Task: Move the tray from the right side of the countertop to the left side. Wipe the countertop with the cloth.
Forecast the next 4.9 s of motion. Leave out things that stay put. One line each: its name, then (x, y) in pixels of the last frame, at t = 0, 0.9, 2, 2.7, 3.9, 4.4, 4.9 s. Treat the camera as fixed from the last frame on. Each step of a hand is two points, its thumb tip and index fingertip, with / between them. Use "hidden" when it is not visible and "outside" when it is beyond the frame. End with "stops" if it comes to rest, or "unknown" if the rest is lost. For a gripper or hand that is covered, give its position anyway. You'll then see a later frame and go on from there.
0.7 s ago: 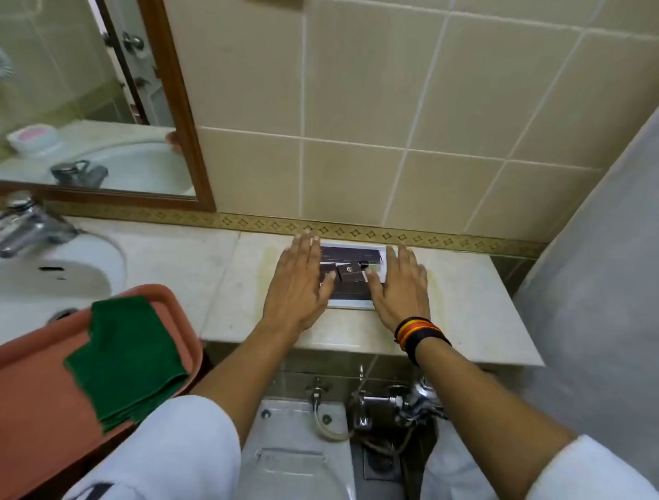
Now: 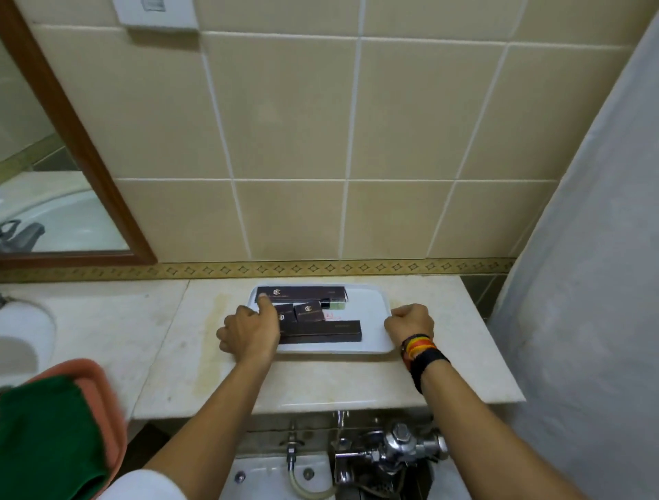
white tray with toiletry boxes: (321, 319) (489, 339) (465, 334) stops
green cloth: (43, 438) hidden (43, 447) (318, 364) (364, 368) (321, 343) (329, 343)
left hand: (257, 297)/(249, 316) (449, 291)/(438, 273) (9, 449)/(11, 418) (283, 340)/(288, 317) (296, 345)/(293, 323) (287, 342)/(279, 315) (353, 315)/(333, 292)
right hand: (393, 325)/(392, 321) (494, 404)/(498, 420) (31, 465)/(46, 440) (329, 373)/(337, 346) (344, 353)/(356, 334) (339, 312)/(339, 302) (376, 318)/(376, 312)

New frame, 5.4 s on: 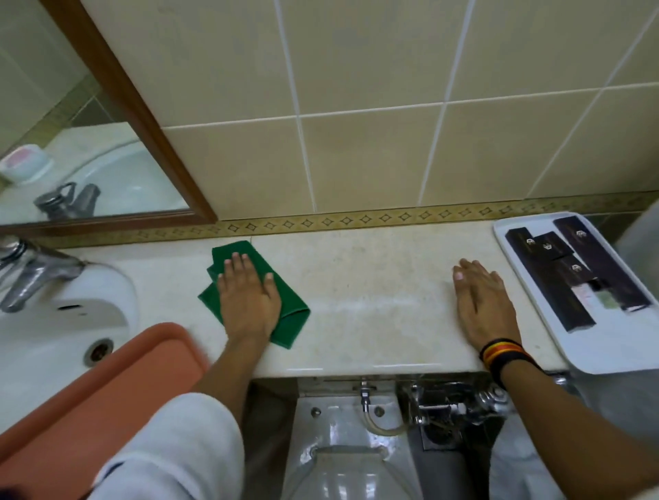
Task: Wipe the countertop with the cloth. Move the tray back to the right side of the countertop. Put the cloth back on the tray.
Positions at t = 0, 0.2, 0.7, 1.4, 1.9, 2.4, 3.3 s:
white tray with toiletry boxes: (582, 289) (582, 289) (582, 289) (609, 300) (519, 283) (401, 276) (372, 290)
green cloth: (251, 294) (305, 330) (241, 295) (246, 290) (246, 290) (246, 290) (195, 310)
left hand: (266, 274)/(240, 259) (323, 314)/(297, 290) (260, 272)/(241, 253) (533, 235)/(509, 230) (421, 230)/(409, 239) (314, 255)/(315, 257) (176, 282)/(169, 279)
right hand: (461, 275)/(455, 268) (463, 277)/(459, 268) (448, 279)/(447, 272) (628, 372)/(658, 371) (602, 311)/(601, 287) (483, 270)/(481, 258) (221, 326)/(225, 301)

